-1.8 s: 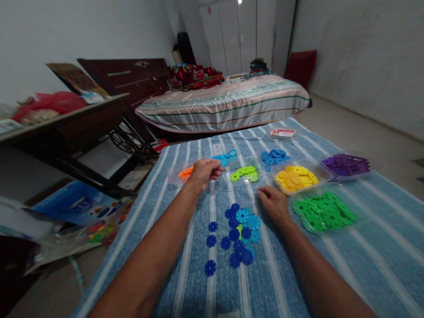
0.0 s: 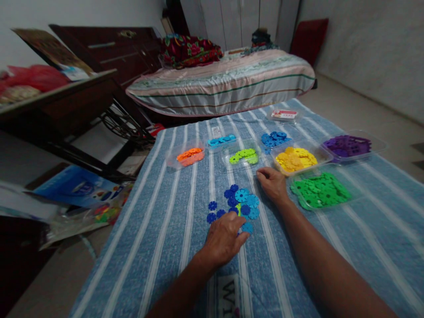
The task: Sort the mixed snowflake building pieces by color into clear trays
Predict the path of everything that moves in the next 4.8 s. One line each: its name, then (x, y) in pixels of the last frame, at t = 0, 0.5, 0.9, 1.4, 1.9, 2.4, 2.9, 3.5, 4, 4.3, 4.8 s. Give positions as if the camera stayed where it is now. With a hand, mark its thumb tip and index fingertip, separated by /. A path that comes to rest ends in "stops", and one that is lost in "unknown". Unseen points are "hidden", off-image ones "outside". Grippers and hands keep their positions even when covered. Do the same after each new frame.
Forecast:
light blue snowflake piece: (248, 228) (243, 231) (235, 174) hidden hidden hidden hidden hidden hidden hidden hidden
left hand: (246, 234)/(246, 230) (244, 230)/(237, 234) (235, 170)/(229, 174) (216, 145)/(214, 146) (212, 201)/(211, 205) (212, 233)/(210, 233) (211, 244)/(209, 242) (211, 243)/(209, 244) (210, 236)/(211, 237) (209, 220)/(209, 223) (230, 153)/(231, 154)

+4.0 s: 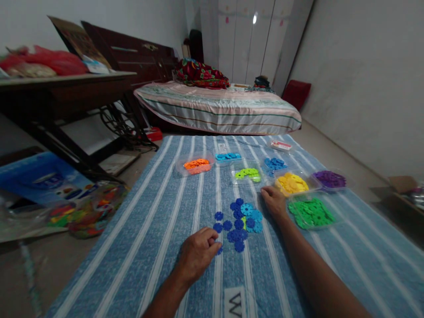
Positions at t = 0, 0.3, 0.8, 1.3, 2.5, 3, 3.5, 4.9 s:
left hand: (218, 244)/(218, 245) (220, 226)/(219, 230) (241, 168)/(241, 169) (242, 177)/(243, 174) (242, 172)/(242, 172) (249, 171)/(248, 172) (256, 170)/(255, 173) (240, 226)/(242, 219)

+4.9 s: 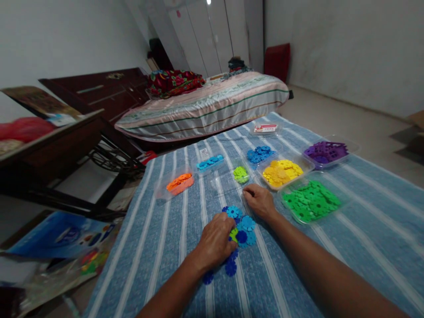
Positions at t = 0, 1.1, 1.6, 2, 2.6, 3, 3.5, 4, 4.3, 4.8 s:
dark blue snowflake piece: (206, 237) (206, 237) (206, 237) (206, 237) (206, 237) (206, 237) (206, 237) (206, 237) (204, 245) (206, 216)
left hand: (232, 243)/(234, 234) (235, 168)/(237, 168) (217, 194)/(218, 198) (188, 213)/(190, 217) (195, 204)/(198, 208) (197, 205)/(199, 210) (207, 219)/(207, 222) (208, 244)/(209, 240) (202, 247)/(200, 248) (205, 218)/(202, 221)

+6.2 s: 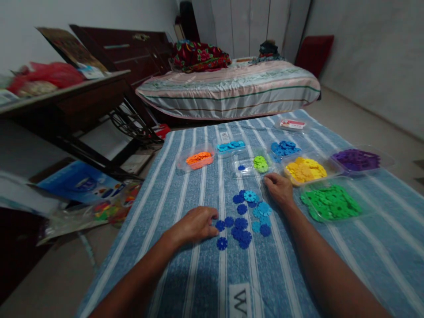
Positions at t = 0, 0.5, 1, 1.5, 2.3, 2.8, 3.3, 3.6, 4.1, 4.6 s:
dark blue snowflake piece: (220, 225) (221, 229) (231, 190) (234, 179) (237, 166) (237, 166) hidden hidden hidden hidden
dark blue snowflake piece: (222, 243) (222, 243) (222, 243) (222, 243) (222, 243) (229, 236) (242, 164) (241, 162) hidden hidden
left hand: (216, 233)/(215, 229) (219, 234)/(218, 234) (229, 190)/(227, 197) (240, 164)/(240, 166) (221, 243)/(218, 240) (229, 233)/(224, 238) (241, 161)/(240, 165) (237, 158)/(237, 160) (226, 222)/(224, 220) (227, 226)/(224, 224)

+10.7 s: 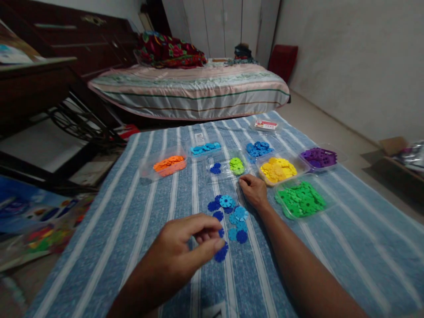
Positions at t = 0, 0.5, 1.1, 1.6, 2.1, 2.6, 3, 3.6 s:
dark blue snowflake piece: hidden (216, 217) (214, 215) (216, 167) hidden hidden hidden hidden
dark blue snowflake piece: hidden hidden (213, 207) (213, 207) (213, 207) (213, 207) (211, 206) (216, 166)
left hand: (212, 244)/(211, 238) (217, 223)/(217, 217) (212, 220)/(210, 225) (214, 167)/(215, 172) (215, 167)/(216, 167) (208, 203)/(205, 206) (211, 212)/(210, 209) (213, 168)/(215, 172)

